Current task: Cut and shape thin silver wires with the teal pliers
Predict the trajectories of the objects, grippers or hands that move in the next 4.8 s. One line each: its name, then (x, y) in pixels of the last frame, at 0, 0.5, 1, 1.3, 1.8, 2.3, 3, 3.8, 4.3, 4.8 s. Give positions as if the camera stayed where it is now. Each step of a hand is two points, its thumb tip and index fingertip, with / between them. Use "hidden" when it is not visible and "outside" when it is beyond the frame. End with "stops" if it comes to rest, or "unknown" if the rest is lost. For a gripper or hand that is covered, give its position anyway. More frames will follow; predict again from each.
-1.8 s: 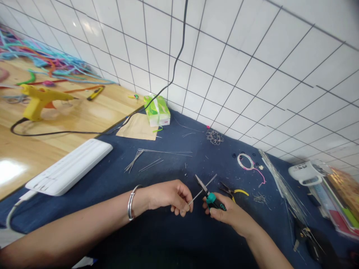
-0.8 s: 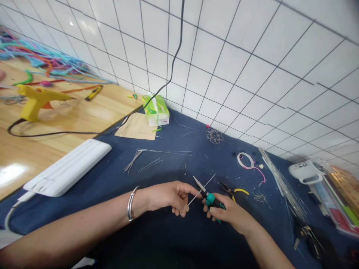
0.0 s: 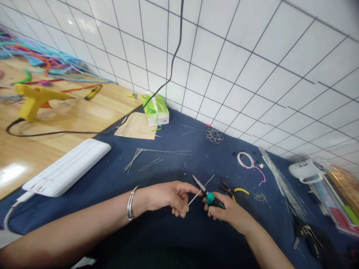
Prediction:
teal-handled needle-nose pliers: (210, 197) (209, 197) (208, 197) (208, 198) (208, 198) (207, 199) (208, 195) (207, 193) (206, 195) (206, 188)
small bunch of thin silver wires: (200, 191) (200, 191) (199, 191) (198, 192) (199, 190) (200, 189) (200, 187) (199, 183) (197, 186) (199, 180)
left hand: (187, 213)/(203, 195) (186, 213)/(202, 194) (186, 213)/(202, 195) (185, 212)/(201, 196) (183, 214)/(200, 196) (183, 211)/(199, 198) (183, 208)/(198, 196) (183, 203)/(197, 192) stops
right hand: (209, 208)/(206, 204) (208, 208)/(206, 203) (207, 208)/(207, 204) (206, 208)/(208, 205) (207, 210)/(208, 204) (209, 207)/(207, 202) (207, 205)/(207, 201) (204, 201)/(204, 193) (201, 206)/(200, 204) (205, 194)/(207, 188)

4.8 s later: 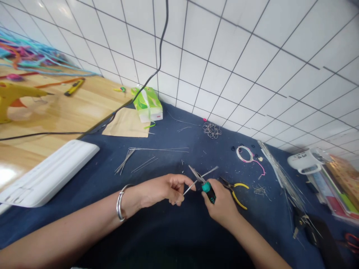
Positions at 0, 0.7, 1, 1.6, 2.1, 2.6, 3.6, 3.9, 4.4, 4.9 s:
teal-handled needle-nose pliers: (206, 187) (200, 204) (196, 201) (193, 200) (194, 201) (194, 203) (205, 195) (206, 191) (209, 177) (209, 176)
small bunch of thin silver wires: (198, 180) (186, 179) (183, 169) (152, 159) (156, 160) (145, 162) stops
short cut silver wire pieces: hidden (193, 187) (189, 186) (176, 188) (177, 187) (186, 180) (179, 162) (167, 163) (165, 164) (164, 161)
left hand: (182, 203)/(194, 191) (184, 192)/(185, 188) (177, 182)/(177, 182) (142, 163)/(141, 167) (150, 164)/(149, 167) (185, 192)/(183, 191) (183, 169)/(178, 168) (168, 172)/(168, 173) (169, 174)/(167, 175) (168, 172)/(164, 173)
right hand: (205, 193)/(206, 187) (209, 212)/(205, 208) (205, 208)/(202, 204) (203, 208)/(197, 203) (204, 208)/(198, 202) (203, 212)/(202, 205) (215, 207)/(214, 199) (214, 201)/(213, 194) (213, 186)/(214, 178) (211, 183)/(214, 175)

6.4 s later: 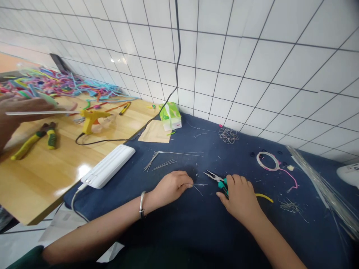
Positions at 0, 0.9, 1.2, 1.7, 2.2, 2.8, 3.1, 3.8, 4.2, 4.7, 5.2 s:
short cut silver wire pieces: (199, 185) (199, 189) (198, 188) hidden hidden hidden (168, 128) (189, 170) (204, 176) stops
left hand: (191, 184)/(194, 186) (194, 188)/(196, 188) (197, 188)/(197, 189) (158, 130)/(159, 132) (160, 133)/(161, 135) (165, 135)/(165, 134) (167, 136)/(170, 136) (192, 179)/(192, 180) (213, 187)/(213, 187) (212, 189)/(211, 185) (210, 187)/(209, 189)
right hand: (222, 191)/(227, 179) (227, 181)/(224, 185) (228, 179)/(225, 182) (225, 179)/(224, 180) (224, 180)/(223, 181) (225, 181)/(223, 181) (224, 180)/(222, 181) (221, 183)/(219, 186) (218, 188)/(213, 191) (215, 192)/(211, 197) (211, 199)/(209, 200)

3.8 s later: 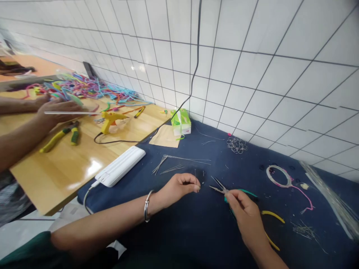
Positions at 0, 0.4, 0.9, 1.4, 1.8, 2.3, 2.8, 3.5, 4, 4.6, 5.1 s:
short cut silver wire pieces: (196, 178) (212, 186) (212, 186) (212, 186) (214, 188) (219, 195) (222, 208) (223, 207) (223, 206) stops
left hand: (199, 188)/(199, 189) (221, 199)/(221, 200) (220, 201)/(219, 197) (218, 199)/(216, 201) (219, 203)/(216, 205) (220, 209)/(217, 211) (220, 219)/(218, 222) (222, 219)/(220, 220) (222, 217)/(220, 218) stops
right hand: (229, 196)/(226, 199) (226, 201)/(220, 203) (222, 205)/(218, 210) (218, 211)/(215, 213) (214, 213)/(214, 214) (224, 206)/(224, 209) (229, 204)/(227, 207) (229, 201)/(227, 204) stops

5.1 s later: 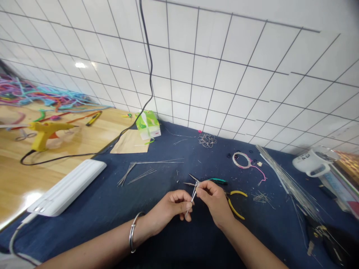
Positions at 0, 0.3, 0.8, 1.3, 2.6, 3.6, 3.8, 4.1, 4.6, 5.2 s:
short cut silver wire pieces: (194, 194) (194, 193) (194, 192) (192, 191) (190, 195) (186, 195) (186, 196) (185, 197) (151, 203) (136, 198)
fanned bundle of silver wires: (126, 174) (126, 174) (126, 174) (126, 174) (126, 174) (139, 169) (142, 169) (143, 167) (120, 172) (120, 172)
left hand: (193, 204)/(192, 206) (192, 201)/(191, 204) (190, 196)/(189, 201) (189, 193)/(187, 198) (131, 180)/(132, 180) (134, 174)/(133, 174) (138, 172)/(136, 174) (134, 170)/(135, 171) (142, 208)/(149, 207) (138, 203)/(144, 201)
right hand: (199, 189)/(198, 192) (200, 188)/(200, 191) (201, 187)/(200, 189) (201, 187)/(200, 189) (197, 181)/(196, 183) (191, 188)/(192, 189) (191, 189)/(191, 189) (191, 189)/(191, 190) (155, 198)/(156, 200) (138, 193)/(139, 193)

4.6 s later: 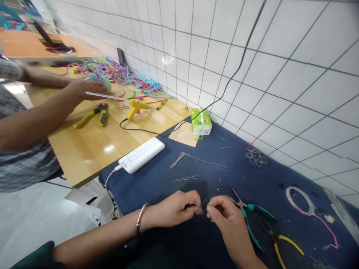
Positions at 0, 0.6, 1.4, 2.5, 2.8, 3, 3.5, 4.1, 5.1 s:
short cut silver wire pieces: (206, 210) (192, 197) (189, 197) (196, 195) (199, 194) (211, 192) (207, 190) (203, 192) (204, 194)
left hand: (195, 209)/(202, 211) (193, 202)/(197, 202) (193, 198)/(193, 202) (193, 199)/(194, 201) (194, 199)/(196, 202) (194, 200)/(197, 201) (193, 200)/(196, 201) (179, 169)/(178, 169) (175, 166)/(173, 167)
right hand: (210, 207)/(210, 209) (196, 193)/(197, 194) (195, 197)/(190, 198) (201, 196)/(199, 192) (205, 196)/(200, 198) (217, 193)/(212, 192) (213, 189)/(210, 187) (208, 190)/(206, 192) (209, 191)/(207, 192)

